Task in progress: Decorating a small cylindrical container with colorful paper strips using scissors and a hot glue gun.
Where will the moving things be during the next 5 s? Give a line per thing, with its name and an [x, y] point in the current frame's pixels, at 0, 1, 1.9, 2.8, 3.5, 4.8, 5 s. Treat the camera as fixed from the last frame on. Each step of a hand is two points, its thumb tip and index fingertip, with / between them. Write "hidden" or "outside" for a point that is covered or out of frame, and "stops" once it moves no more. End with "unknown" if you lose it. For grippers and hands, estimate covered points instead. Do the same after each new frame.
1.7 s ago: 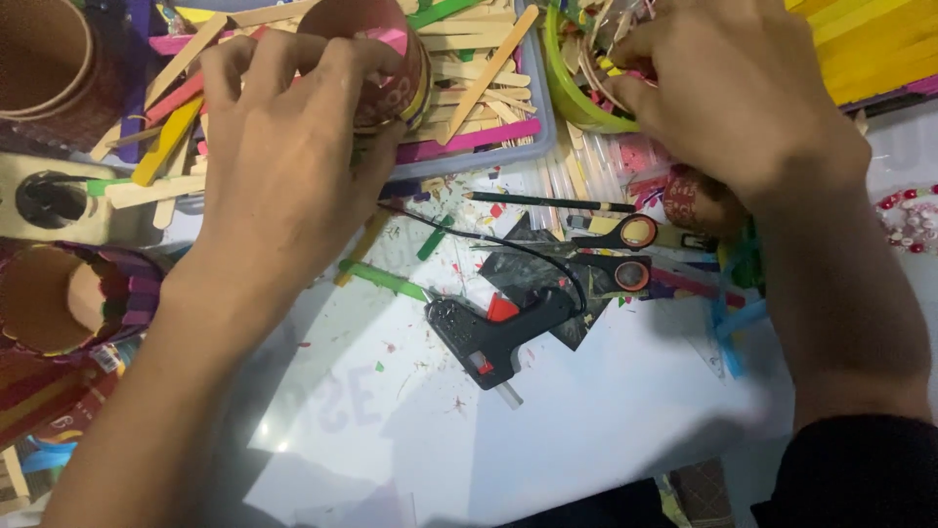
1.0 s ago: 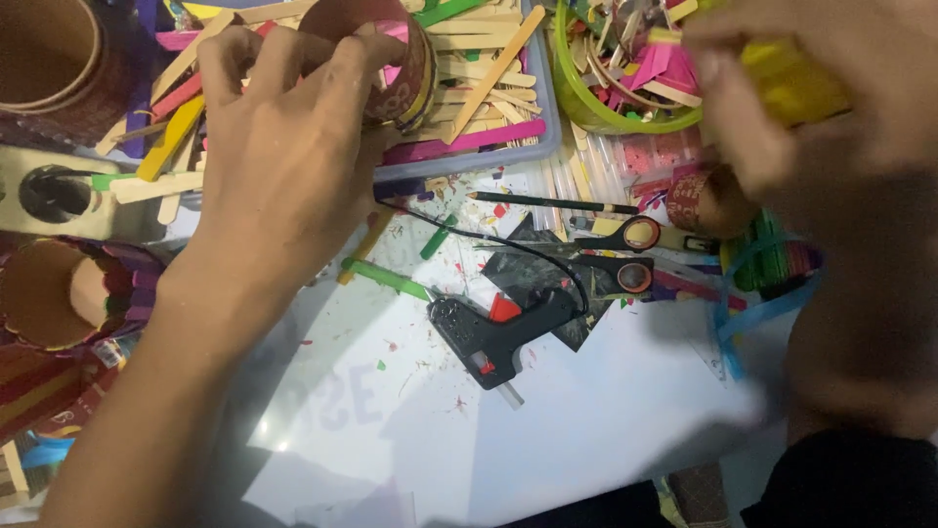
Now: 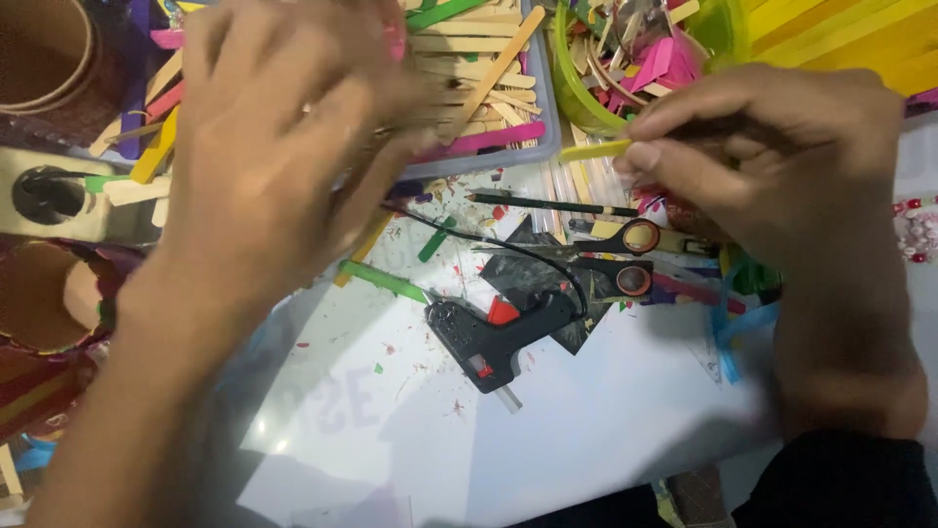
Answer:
short yellow craft stick: [594, 150] [511, 186] [507, 177] [523, 187] [524, 199] [547, 237] [573, 212]
black scissors with orange-lined handles: [586, 254] [576, 255] [590, 208] [563, 232] [560, 241] [645, 148] [704, 134]
left hand: [434, 108]/[421, 103] [503, 211]/[502, 183] [489, 200]/[487, 177] [499, 212]/[479, 207] [506, 219]/[499, 216] [521, 249]/[508, 231] [480, 197]/[477, 192]
right hand: [618, 147]/[636, 120] [629, 280]/[594, 223] [606, 323]/[590, 158] [576, 334]/[560, 198] [576, 337]/[552, 200] [564, 224]/[589, 166] [596, 195]/[631, 148]

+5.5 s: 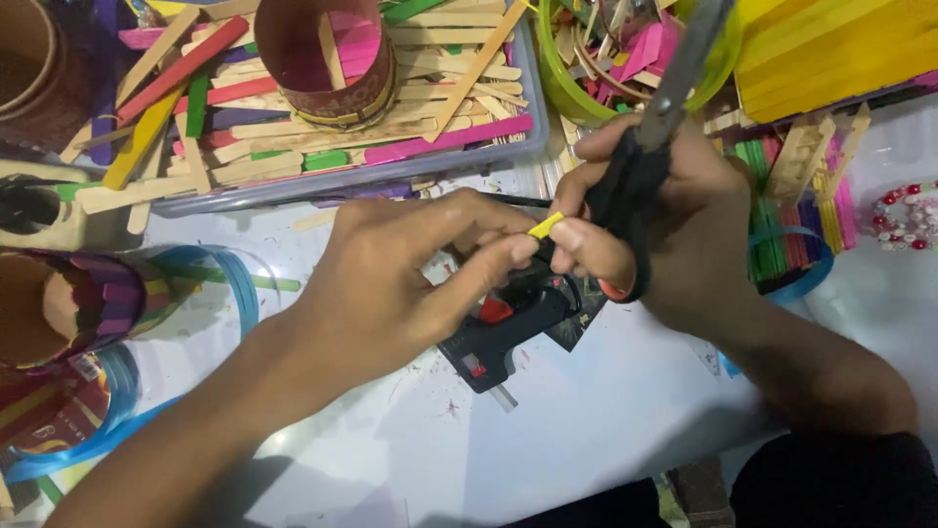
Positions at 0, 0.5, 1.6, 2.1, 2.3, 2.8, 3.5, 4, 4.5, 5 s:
short yellow craft stick: [544, 226] [493, 159] [513, 178] [515, 183] [514, 185] [513, 187] [516, 200] [515, 201] [518, 203] [511, 196]
black scissors with orange-lined handles: [649, 147] [568, 228] [555, 229] [559, 236] [557, 236] [559, 238] [547, 235] [549, 234] [552, 238] [593, 198]
left hand: [525, 251]/[527, 242] [466, 183]/[477, 158] [482, 204]/[502, 175] [484, 210]/[504, 175] [485, 209]/[504, 175] [488, 212]/[504, 178] [490, 221]/[510, 197] [494, 222]/[509, 195] [495, 222]/[510, 195] [491, 209]/[508, 183]
right hand: [559, 227]/[583, 163] [565, 342]/[578, 213] [549, 347]/[561, 174] [551, 354]/[557, 180] [551, 353]/[559, 176] [546, 361]/[552, 176] [541, 375]/[556, 185] [536, 354]/[549, 179] [529, 314]/[553, 184] [562, 288]/[604, 168]

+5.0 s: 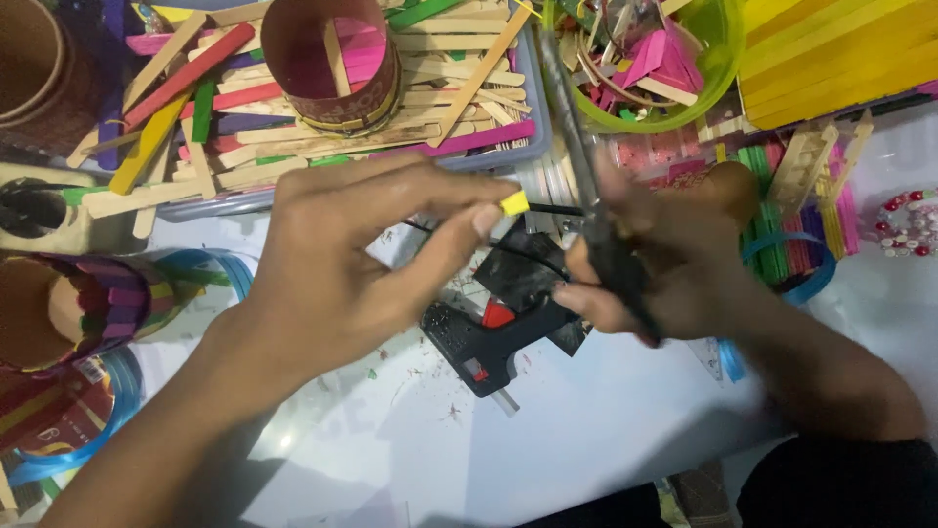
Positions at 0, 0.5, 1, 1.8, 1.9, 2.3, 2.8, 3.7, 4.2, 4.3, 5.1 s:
red paper cup with yellow and purple bands: [331, 65] [331, 65] [331, 65] [331, 65] [351, 67] [401, 144] [433, 183] [414, 184] [391, 201] [403, 200] [427, 175]
short yellow craft stick: [513, 204] [475, 123] stops
tiny yellow stick piece: hidden hidden [508, 210] [435, 169] [426, 164] [387, 142] [429, 188] [443, 168] [426, 179] [438, 180] [452, 202]
black scissors with orange-lined handles: [595, 213] [553, 254] [547, 262] [638, 210] [641, 209] [642, 213] [601, 280] stops
black hot glue gun: [482, 346] [482, 346] [482, 346] [482, 346] [482, 346] [482, 346] [470, 348] [595, 307] [677, 230] [678, 262] [647, 318]
green craft stick: hidden hidden hidden [377, 288] [377, 288] [377, 288] [377, 288] [442, 259] [449, 300] [461, 290] [438, 294]
left hand: [492, 217]/[509, 191] [507, 226]/[503, 209] [506, 228]/[508, 215] [337, 145]/[340, 160] [349, 159]/[344, 160] [376, 136]/[367, 159] [417, 176]/[413, 198] [422, 156]/[413, 175] [409, 169]/[398, 195] [431, 169]/[418, 188] [438, 181]/[435, 190]
right hand: [563, 293]/[606, 176] [558, 357]/[529, 192] [529, 359]/[528, 183] [673, 263]/[662, 226] [666, 265]/[656, 229] [676, 260]/[660, 223] [511, 367]/[472, 322] [638, 311]/[591, 255] [660, 267]/[625, 234] [616, 277]/[622, 228] [588, 338]/[589, 302]

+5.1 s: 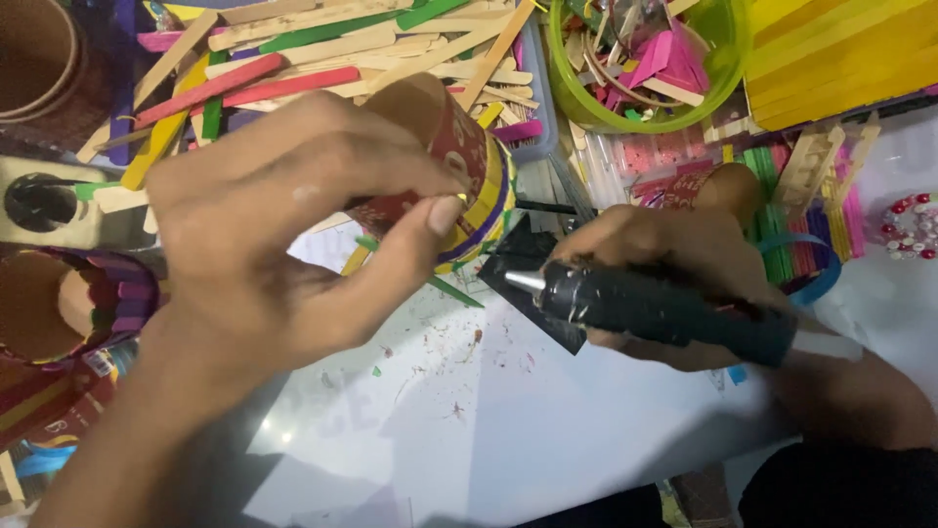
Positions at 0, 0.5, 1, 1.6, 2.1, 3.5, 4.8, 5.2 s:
red paper cup with yellow and purple bands: [440, 169] [453, 193] [456, 193] [458, 192] [457, 195] [456, 198] [461, 205] [461, 206]
tiny yellow stick piece: [462, 198] [483, 201] [491, 209] [488, 208] [490, 210] [489, 213] [495, 218] [495, 219]
black hot glue gun: [660, 311] [655, 288] [637, 276] [636, 281] [642, 280] [640, 291] [643, 289] [633, 291]
green craft stick: [447, 289] [456, 300] [462, 305] [460, 303] [460, 305] [459, 303] [463, 311] [463, 310]
left hand: [448, 176]/[445, 186] [471, 191]/[474, 193] [481, 201]/[479, 197] [478, 201]/[477, 200] [480, 202]/[477, 205] [480, 207]/[480, 207] [484, 213]/[479, 215] [481, 212]/[482, 217]
right hand: [594, 336]/[595, 300] [607, 314]/[618, 288] [609, 324]/[619, 292] [606, 334]/[615, 284] [612, 334]/[609, 271] [609, 345]/[602, 274] [612, 343]/[600, 272] [600, 346]/[596, 278]

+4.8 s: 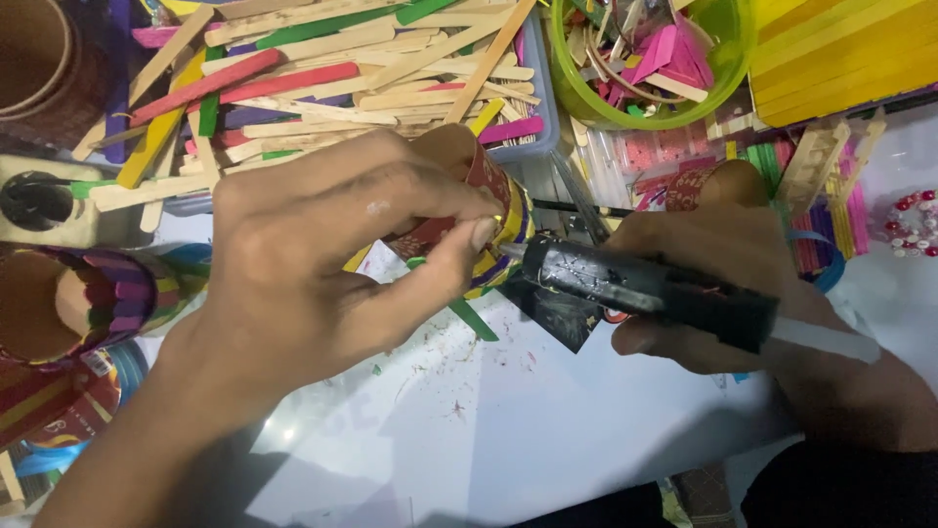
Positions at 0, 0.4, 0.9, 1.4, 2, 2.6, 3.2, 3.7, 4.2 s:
red paper cup with yellow and purple bands: [463, 205] [462, 206] [462, 206] [462, 205] [460, 203] [460, 203] [436, 171] [433, 164] [442, 179]
tiny yellow stick piece: [497, 219] [498, 220] [497, 220] [495, 219] [491, 218] [492, 220] [460, 174] [460, 168] [456, 167]
black hot glue gun: [648, 290] [637, 293] [637, 295] [648, 294] [637, 298] [649, 294] [677, 341] [514, 322] [538, 342]
green craft stick: [465, 311] [464, 310] [464, 310] [463, 311] [460, 309] [461, 311] [442, 279] [461, 277] [488, 383]
left hand: [486, 213]/[481, 215] [483, 212]/[484, 217] [483, 212]/[483, 218] [481, 213]/[481, 218] [479, 208]/[476, 214] [479, 211]/[478, 217] [442, 162]/[447, 178] [451, 155]/[448, 164] [442, 154]/[439, 171]
right hand: [615, 344]/[602, 271] [602, 347]/[598, 277] [605, 352]/[605, 279] [615, 347]/[609, 279] [611, 358]/[606, 287] [620, 352]/[607, 282] [638, 376]/[600, 294] [546, 356]/[514, 303] [542, 423]/[513, 410]

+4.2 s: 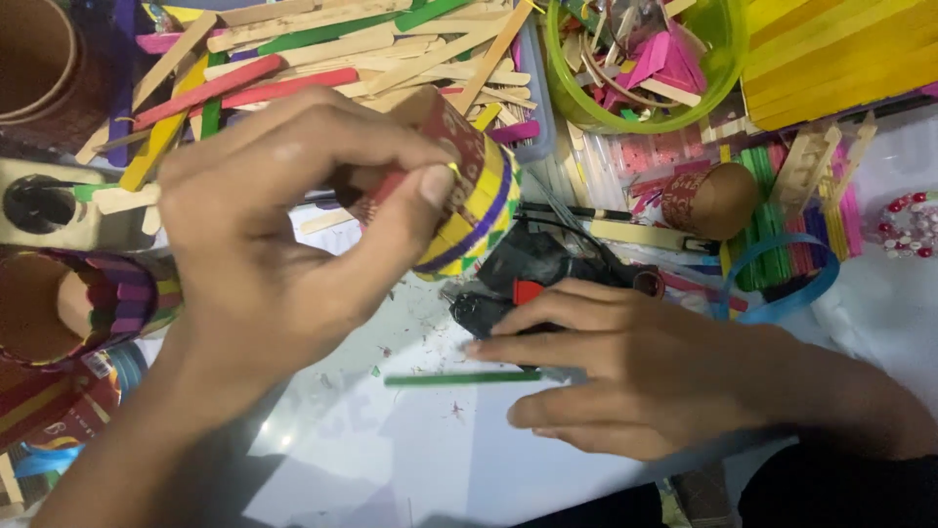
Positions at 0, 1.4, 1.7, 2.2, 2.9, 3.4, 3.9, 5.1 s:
red paper cup with yellow and purple bands: [440, 179] [495, 234] [473, 233] [515, 284] [501, 255] [502, 255] [503, 255] [510, 247]
tiny yellow stick piece: [453, 167] hidden [508, 217] [552, 267] [544, 285] stops
left hand: [440, 155]/[437, 171] [527, 247]/[510, 243] [496, 211]/[494, 221] [546, 284]/[543, 261] [516, 256]/[536, 240] [521, 257]/[538, 239] [518, 259]/[542, 243] [527, 269]/[546, 255]
right hand: [539, 421]/[511, 409] [529, 335]/[545, 331] [543, 431]/[568, 410] [547, 280]/[567, 266] [546, 303]/[549, 282] [551, 291]/[551, 270] [546, 288]/[559, 270] [551, 277]/[568, 268]

